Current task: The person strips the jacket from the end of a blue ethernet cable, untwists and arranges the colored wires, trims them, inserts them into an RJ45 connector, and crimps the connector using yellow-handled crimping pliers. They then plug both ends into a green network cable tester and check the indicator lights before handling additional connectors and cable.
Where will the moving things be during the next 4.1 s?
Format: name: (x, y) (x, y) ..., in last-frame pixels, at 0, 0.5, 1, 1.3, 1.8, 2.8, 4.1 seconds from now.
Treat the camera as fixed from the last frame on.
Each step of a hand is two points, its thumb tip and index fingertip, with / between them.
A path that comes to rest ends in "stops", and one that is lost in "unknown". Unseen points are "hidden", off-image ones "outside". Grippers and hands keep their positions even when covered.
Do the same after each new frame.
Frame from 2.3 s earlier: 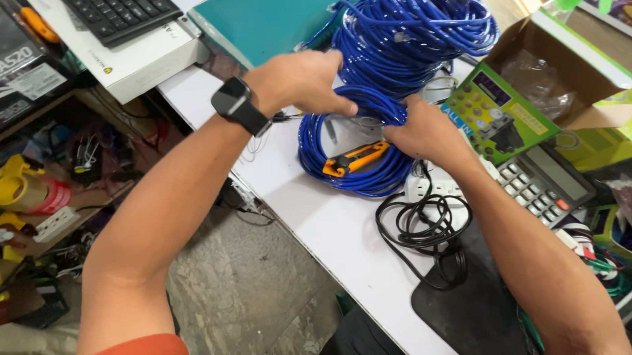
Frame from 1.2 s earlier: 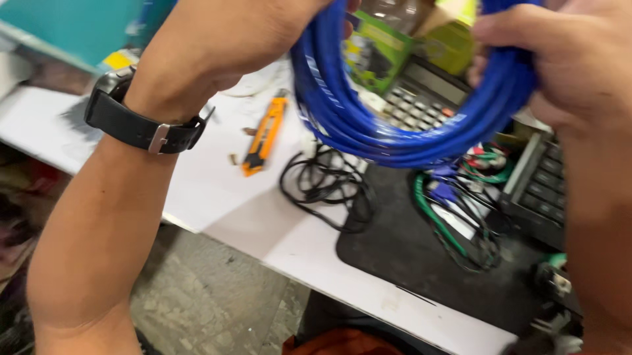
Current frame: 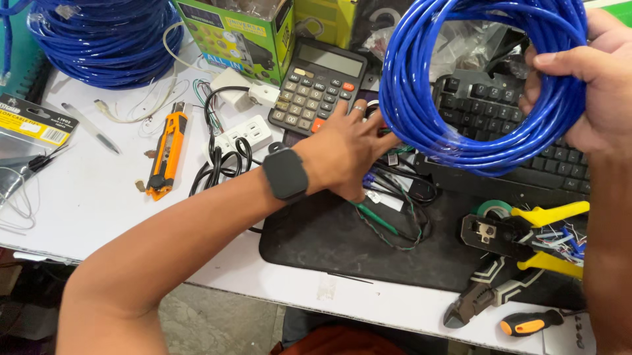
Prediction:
small coil of blue ethernet cable: (484, 79) (523, 85) (533, 81) (544, 83) (417, 178) (331, 176) (331, 176)
bundle of green and black cables with blue plug and paper tag: (393, 187) (390, 173) (378, 55) (388, 125) (387, 164) (365, 116) (365, 116)
yellow-handled crimping pliers: (523, 240) (523, 240) (523, 240) (523, 240) (523, 240) (567, 236) (581, 222)
bunch of blue cable jacket and wire scraps: (563, 242) (563, 242) (563, 242) (563, 242) (563, 242) (563, 242) (597, 243)
left hand: (352, 193)/(404, 129) (361, 155)/(394, 129) (334, 58)/(338, 13) (358, 118)/(378, 72) (352, 156)/(399, 97) (583, 295)/(609, 240) (591, 265)/(613, 197)
right hand: (546, 61)/(548, 43) (587, 74)/(582, 48) (601, 71)/(584, 60) (610, 72)/(590, 55) (471, 171)/(477, 111) outside (618, 226)/(613, 206)

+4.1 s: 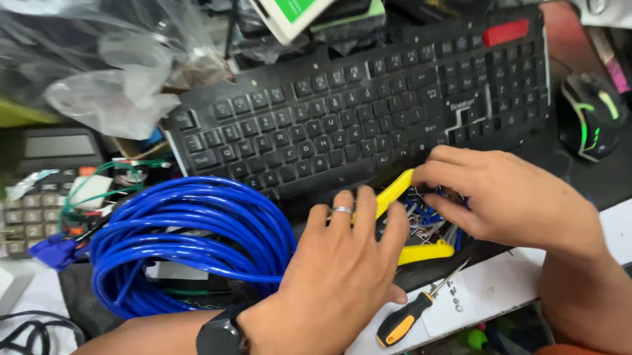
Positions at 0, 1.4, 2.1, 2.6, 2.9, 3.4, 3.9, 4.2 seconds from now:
yellow-handled crimping pliers: (380, 235) (298, 306) (290, 322) (289, 316) stops
orange and black screwdriver: (413, 311) (413, 311) (413, 311) (413, 311) (413, 311) (420, 289) (335, 281) (298, 265)
roll of green tape: hidden (286, 243) (255, 258) (241, 262) stops
bunch of blue cable jacket and wire scraps: (430, 215) (412, 210) (438, 215) (406, 212) stops
clear RJ45 connector: hidden (505, 205) (505, 205) (505, 205) (499, 208) (489, 213) (525, 219) (525, 219)
left hand: (398, 290)/(391, 202) (356, 331)/(347, 242) (347, 299)/(337, 255) (389, 283)/(373, 222) (387, 263)/(377, 207) (424, 303)/(417, 293) (358, 281)/(338, 273) (325, 263)/(304, 244)
right hand: (428, 207)/(417, 184) (368, 285)/(347, 265) (376, 236)/(367, 217) (399, 239)/(403, 212) (465, 217)/(477, 189) (491, 220)/(504, 210) (437, 231)/(435, 206) (377, 240)/(376, 202)

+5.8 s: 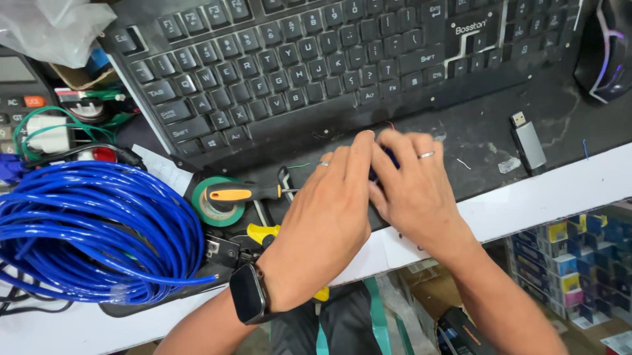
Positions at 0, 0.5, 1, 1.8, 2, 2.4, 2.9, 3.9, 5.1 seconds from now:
bunch of blue cable jacket and wire scraps: (377, 166) (368, 165) (371, 183) (381, 175) (369, 184) (382, 194) (333, 192) (318, 191) (311, 183)
left hand: (354, 195)/(367, 132) (351, 178)/(346, 131) (346, 133)/(410, 124) (365, 139)/(389, 139) (363, 140)/(383, 145) (360, 153)/(380, 164) (307, 151)/(327, 168) (291, 152)/(311, 166) (280, 141)/(299, 161)
right hand: (367, 183)/(367, 142) (385, 154)/(385, 149) (377, 158)/(383, 152) (410, 159)/(415, 141) (397, 169)/(389, 157) (452, 206)/(450, 176) (376, 187)/(430, 131) (420, 226)/(421, 215) (383, 206)/(364, 178)

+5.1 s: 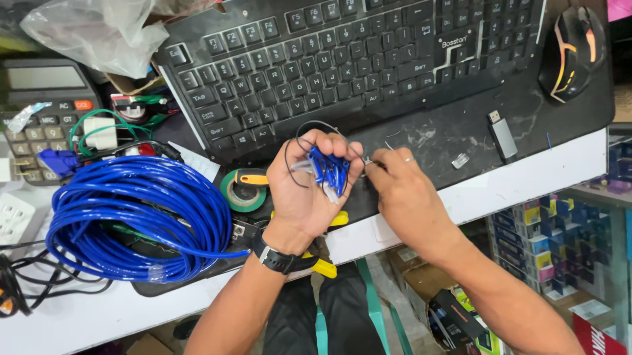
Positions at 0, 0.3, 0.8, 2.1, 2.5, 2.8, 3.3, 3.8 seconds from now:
bunch of blue cable jacket and wire scraps: (327, 172) (330, 167) (326, 164) (304, 172) (304, 174) (305, 173) (339, 171) (319, 174)
left hand: (305, 136)/(323, 152) (312, 134)/(328, 146) (321, 133)/(333, 147) (287, 133)/(299, 147) (287, 136)/(299, 149) (288, 135)/(300, 149) (329, 134)/(341, 145) (304, 132)/(314, 146)
right hand: (386, 190)/(370, 167) (372, 178)/(370, 169) (334, 200)/(323, 185) (350, 200)/(337, 166) (358, 209)/(344, 180) (364, 195)/(356, 176) (359, 180)/(354, 175) (368, 201)/(377, 161)

